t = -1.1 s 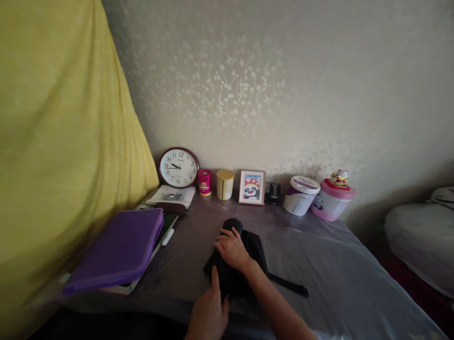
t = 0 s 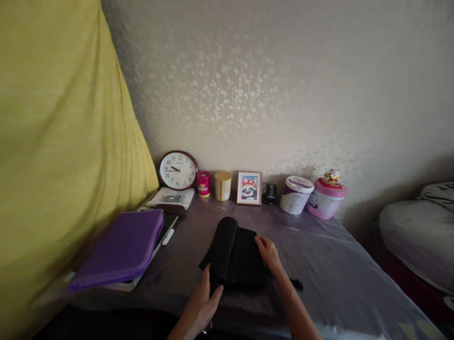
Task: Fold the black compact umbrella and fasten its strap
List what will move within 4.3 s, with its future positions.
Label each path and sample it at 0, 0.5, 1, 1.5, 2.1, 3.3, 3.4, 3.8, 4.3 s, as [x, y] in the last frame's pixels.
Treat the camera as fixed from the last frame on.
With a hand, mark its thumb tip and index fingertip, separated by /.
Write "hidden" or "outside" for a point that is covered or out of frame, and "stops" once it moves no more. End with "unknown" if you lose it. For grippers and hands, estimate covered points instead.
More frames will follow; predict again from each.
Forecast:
left hand: [218, 282]/[210, 262] [219, 285]/[209, 263] [219, 287]/[210, 265] [217, 291]/[205, 264] [218, 292]/[214, 263] [217, 289]/[208, 262] [216, 288]/[207, 262] stops
right hand: [257, 238]/[255, 240] [246, 229]/[245, 235] [226, 223]/[227, 220] [222, 226]/[224, 223] [217, 252]/[210, 251] [253, 233]/[248, 230] [253, 240]/[248, 238] [252, 237]/[247, 233] [251, 236]/[248, 240]

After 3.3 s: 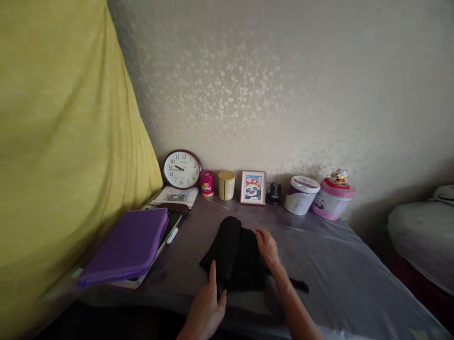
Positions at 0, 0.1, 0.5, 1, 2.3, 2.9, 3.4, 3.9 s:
right hand: [258, 233]/[253, 230] [258, 240]/[252, 238] [256, 237]/[252, 233] [255, 236]/[252, 241] [228, 225]/[230, 223] [219, 239]/[215, 235] [221, 247]/[215, 246] [241, 221]/[238, 218]

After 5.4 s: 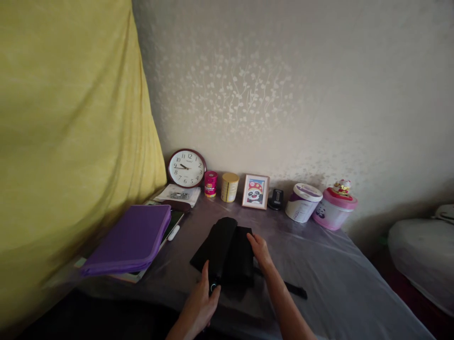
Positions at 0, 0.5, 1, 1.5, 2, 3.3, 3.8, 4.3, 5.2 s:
left hand: [216, 283]/[206, 260] [218, 289]/[210, 262] [219, 289]/[210, 264] [220, 289]/[210, 266] [219, 294]/[213, 262] [217, 286]/[206, 261] [216, 282]/[204, 259] [216, 287]/[207, 262] [216, 293]/[211, 263]
right hand: [248, 234]/[247, 242] [235, 225]/[234, 226] [226, 227]/[228, 224] [218, 241]/[213, 238] [215, 251]/[210, 248] [251, 235]/[248, 243] [252, 240]/[251, 248] [234, 226]/[232, 225] [218, 253]/[210, 251]

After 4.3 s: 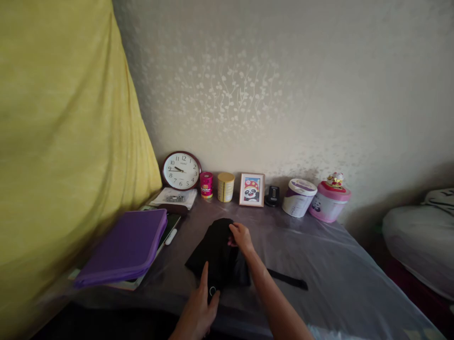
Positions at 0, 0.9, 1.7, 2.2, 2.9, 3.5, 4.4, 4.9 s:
left hand: [216, 288]/[205, 263] [215, 294]/[210, 264] [213, 282]/[203, 263] [210, 275]/[201, 262] [216, 284]/[207, 265] [217, 294]/[209, 267] stops
right hand: [231, 225]/[230, 225] [215, 254]/[208, 253] [244, 247]/[240, 245] [249, 238]/[246, 242] [248, 234]/[246, 242] [227, 230]/[229, 228] [222, 263]/[213, 257] [238, 227]/[237, 223]

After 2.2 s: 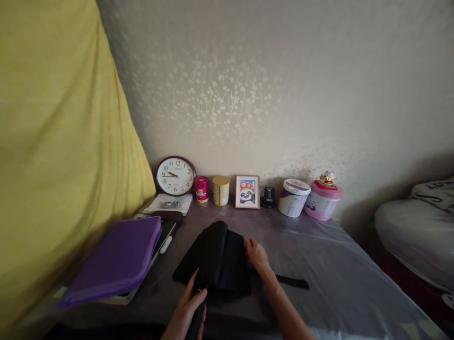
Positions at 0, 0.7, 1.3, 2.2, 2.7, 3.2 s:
left hand: [207, 282]/[198, 268] [213, 290]/[204, 271] [215, 301]/[207, 273] [213, 299]/[207, 275] [215, 301]/[207, 274] [216, 307]/[218, 275]
right hand: [246, 240]/[243, 244] [245, 236]/[243, 245] [224, 234]/[225, 232] [219, 268]/[209, 263] [235, 230]/[234, 226] [222, 247]/[235, 243]

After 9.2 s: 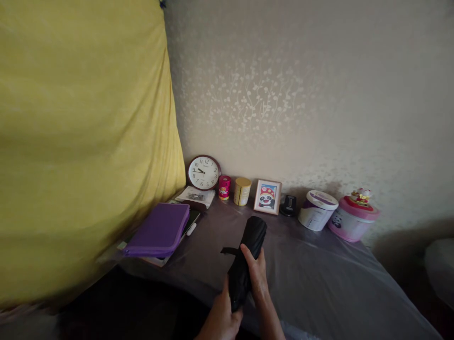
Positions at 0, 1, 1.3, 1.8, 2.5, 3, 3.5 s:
black compact umbrella: [245, 261] [242, 259] [236, 259] [231, 259] [231, 257] [231, 256] [229, 259]
left hand: [244, 307]/[234, 275] [240, 305]/[235, 270] [227, 298]/[224, 261] [219, 290]/[214, 258] [218, 293]/[220, 259] [218, 294]/[221, 261] [216, 297]/[215, 262]
right hand: [245, 245]/[249, 242] [244, 245]/[249, 240] [240, 247]/[245, 236] [236, 258]/[232, 253] [238, 257]/[234, 257] [233, 253]/[228, 252] [238, 241]/[236, 245]

